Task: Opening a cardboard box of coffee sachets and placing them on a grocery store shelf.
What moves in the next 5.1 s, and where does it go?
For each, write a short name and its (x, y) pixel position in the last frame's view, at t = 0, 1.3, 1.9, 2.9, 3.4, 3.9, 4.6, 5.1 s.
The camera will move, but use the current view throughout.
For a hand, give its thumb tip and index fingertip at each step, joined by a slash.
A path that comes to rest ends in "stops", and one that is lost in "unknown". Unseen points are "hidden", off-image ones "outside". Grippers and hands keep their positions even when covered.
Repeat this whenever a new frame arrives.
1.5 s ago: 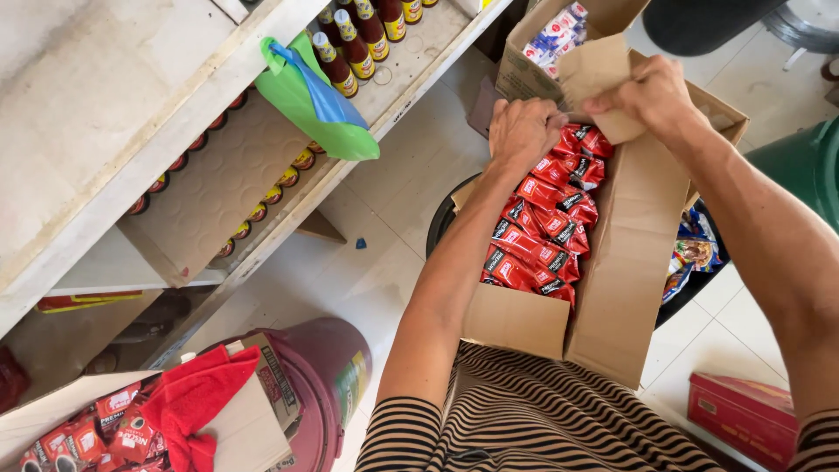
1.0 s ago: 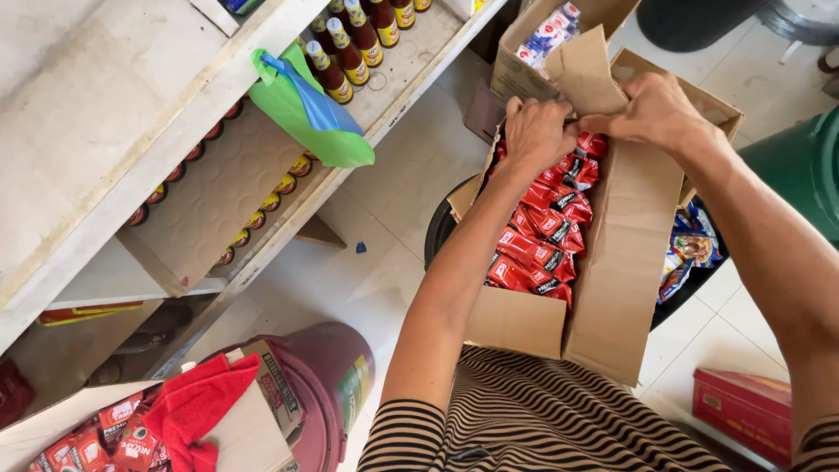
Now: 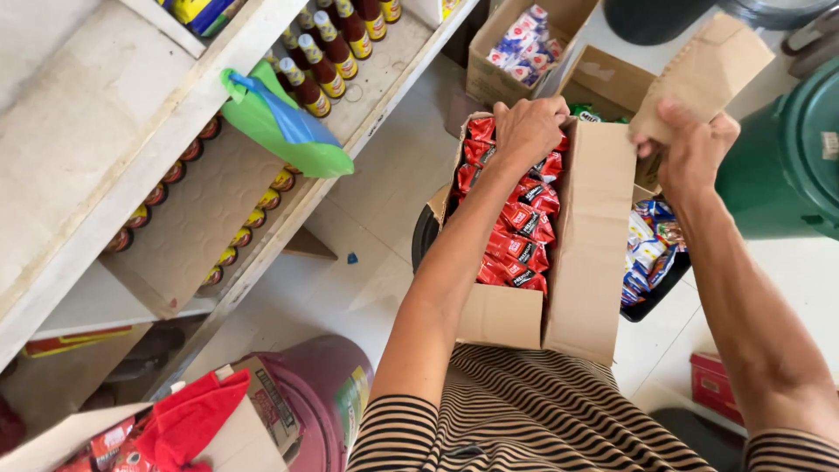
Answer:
short cardboard flap: (701, 79) (578, 342) stops
long cardboard flap: (590, 243) (590, 243) (593, 209) (601, 195) (609, 221) (604, 196) (598, 202) (593, 212)
left hand: (563, 120)/(567, 119) (536, 114)/(538, 108) (490, 119)/(496, 113) (508, 128)/(515, 107) (512, 124)/(515, 121) (512, 144)/(530, 131) (530, 147)/(535, 143) (543, 169)/(551, 163)
right hand: (672, 108)/(665, 107) (601, 121)/(587, 105) (505, 134)/(518, 116) (535, 135)/(555, 112) (530, 158)/(527, 151) (567, 172)/(568, 151) (572, 182)/(574, 149) (570, 189)/(575, 179)

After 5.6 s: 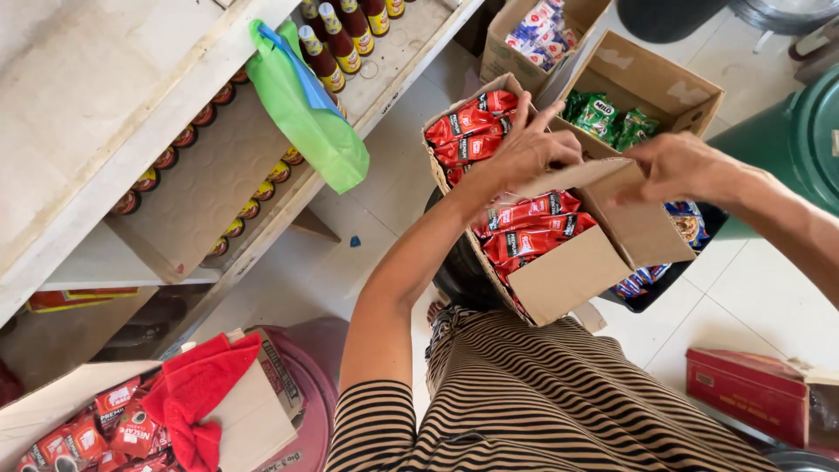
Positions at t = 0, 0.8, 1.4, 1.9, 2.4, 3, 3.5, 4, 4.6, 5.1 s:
cardboard box of red coffee sachets: (516, 194) (516, 193) (514, 191) (515, 185) (514, 181) (513, 176) (514, 169) (516, 168) (532, 173) (547, 184)
long cardboard flap: (613, 190) (604, 201) (602, 207) (565, 242) (555, 250) (554, 332) (568, 324) (745, 212) (631, 284) (603, 305)
short cardboard flap: (569, 275) (569, 275) (569, 275) (569, 275) (569, 275) (569, 275) (569, 275) (569, 275) (710, 265) (818, 307)
left hand: (568, 173)/(579, 166) (570, 181)/(585, 174) (580, 195)/(595, 191) (593, 200)/(597, 200) (598, 221)/(614, 217) (606, 219)/(613, 217) (622, 238)/(630, 237) (611, 221)/(620, 203) (597, 267)/(575, 222) (603, 318)/(605, 279)
right hand: (613, 204)/(615, 168) (607, 193)/(584, 179) (629, 224)/(623, 193) (628, 232)/(616, 226) (634, 257)/(626, 226) (659, 281)/(619, 252) (664, 284)/(633, 245) (659, 303)/(660, 302) (611, 326)/(609, 333) (591, 337)/(594, 346)

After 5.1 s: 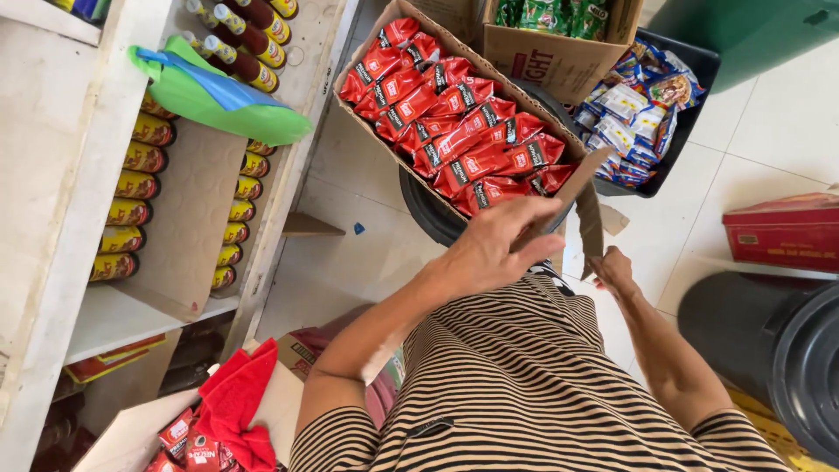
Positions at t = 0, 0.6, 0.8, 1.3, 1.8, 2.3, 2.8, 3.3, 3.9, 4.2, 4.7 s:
cardboard box of red coffee sachets: (459, 128) (462, 130) (467, 130) (473, 147) (478, 165) (483, 162) (493, 175) (494, 175) (493, 179) (490, 179) (489, 173)
long cardboard flap: (590, 223) (557, 225) (543, 226) (492, 229) (492, 229) (492, 229) hidden hidden hidden hidden hidden
short cardboard flap: (566, 194) (559, 219) (575, 202) (606, 150) (609, 101) (614, 103) (636, 108) (633, 121) (628, 104) (619, 118) (606, 113)
left hand: (555, 243)/(550, 202) (498, 199)/(517, 170) (372, 88)/(336, 57) (360, 167)/(355, 161) (405, 125)/(398, 131) (550, 68)/(566, 62) (568, 81)/(584, 65) (571, 84)/(592, 62) (575, 93)/(589, 74) (564, 91)/(579, 79) (563, 88)/(585, 75)
right hand: (593, 257)/(600, 264) (593, 190)/(603, 180) (608, 165)/(621, 154) (621, 105)/(630, 86) (603, 75)/(598, 44) (597, 80)/(575, 46) (577, 82)/(583, 78) (589, 90)/(601, 84) (604, 98)/(639, 81) (597, 94)/(594, 83) (593, 108)/(598, 88)

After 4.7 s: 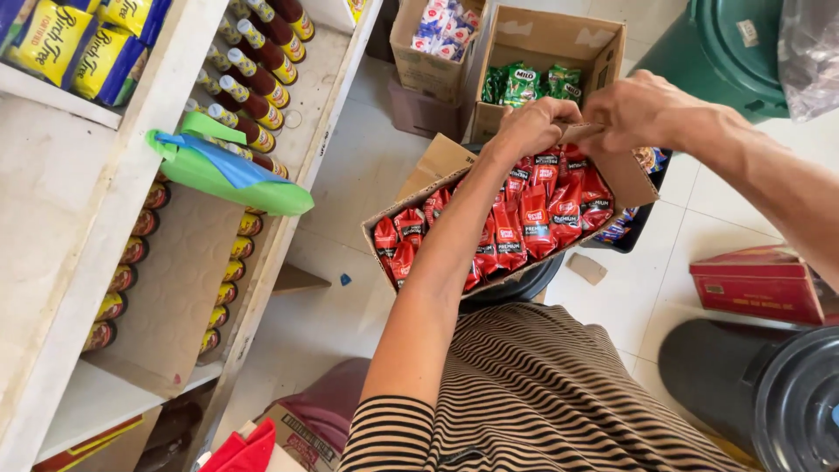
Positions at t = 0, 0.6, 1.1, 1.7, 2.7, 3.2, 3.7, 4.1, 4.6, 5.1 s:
cardboard box of red coffee sachets: (492, 212) (489, 213) (485, 209) (484, 204) (473, 194) (468, 192) (464, 199) (477, 198) (477, 204) (479, 209)
short cardboard flap: (616, 165) (623, 172) (611, 160) (582, 164) (569, 208) (667, 177) (592, 245) (577, 257) hidden hidden
left hand: (560, 133)/(580, 122) (560, 146)/(587, 129) (555, 139)/(582, 127) (564, 147)/(593, 135) (592, 168)/(599, 165) (580, 157)/(596, 141) (563, 141)/(565, 141) (563, 107)/(561, 107) (518, 103)/(522, 100) (521, 106)/(523, 101)
right hand: (591, 153)/(594, 134) (596, 156)/(577, 140) (606, 165)/(610, 134) (600, 172)/(591, 157) (626, 198)/(597, 180) (642, 207)/(652, 184) (592, 261)/(603, 249) (583, 267)/(586, 256) (584, 123)/(588, 114) (541, 113)/(537, 106)

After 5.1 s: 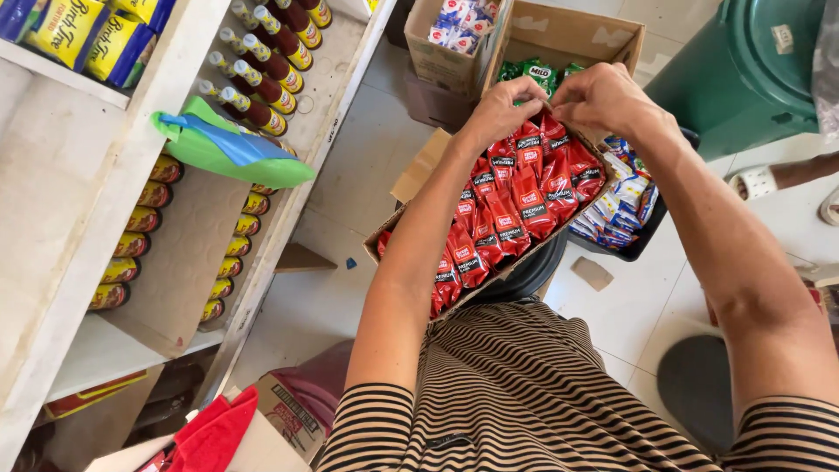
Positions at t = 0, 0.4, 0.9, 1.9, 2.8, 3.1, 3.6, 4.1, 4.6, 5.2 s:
thin cardboard strip: hidden hidden (569, 125) (601, 125) (578, 107) (580, 108) (565, 109) (552, 69) hidden hidden
left hand: (540, 105)/(542, 100) (546, 103)/(548, 101) (552, 124)/(562, 112) (588, 123)/(584, 118) (587, 100)/(567, 101) (558, 105)/(558, 105) (545, 109)/(543, 105) (530, 90)/(530, 89) (432, 149)/(418, 152) (448, 143)/(445, 145)
right hand: (559, 112)/(556, 105) (556, 114)/(552, 105) (588, 144)/(589, 134) (598, 168)/(600, 164) (591, 161)/(605, 163) (592, 162)/(605, 165) (589, 163)/(603, 167) (589, 163)/(601, 167) (588, 161)/(597, 162) (521, 98)/(521, 91)

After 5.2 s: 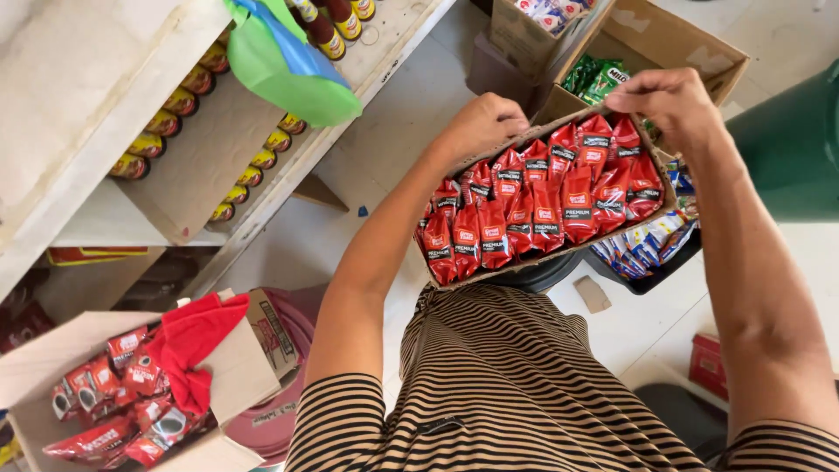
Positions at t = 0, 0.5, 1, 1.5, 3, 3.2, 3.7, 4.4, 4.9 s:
cardboard box of red coffee sachets: (540, 197) (548, 186) (557, 176) (539, 172) (467, 143) (423, 117) (306, 104) (84, 22) outside
left hand: (519, 126)/(515, 126) (395, 191)/(404, 179) (431, 237)/(445, 228) (418, 231)/(448, 223) (458, 192)/(399, 189) (445, 166)/(348, 170) (333, 140)/(211, 155) (169, 64)/outside outside
right hand: (613, 102)/(615, 96) (630, 87)/(628, 96) (631, 69)/(622, 91) (591, 123)/(593, 119) (488, 108)/(529, 115) (449, 89)/(479, 106) (337, 77)/(377, 99) outside/(216, 27) outside

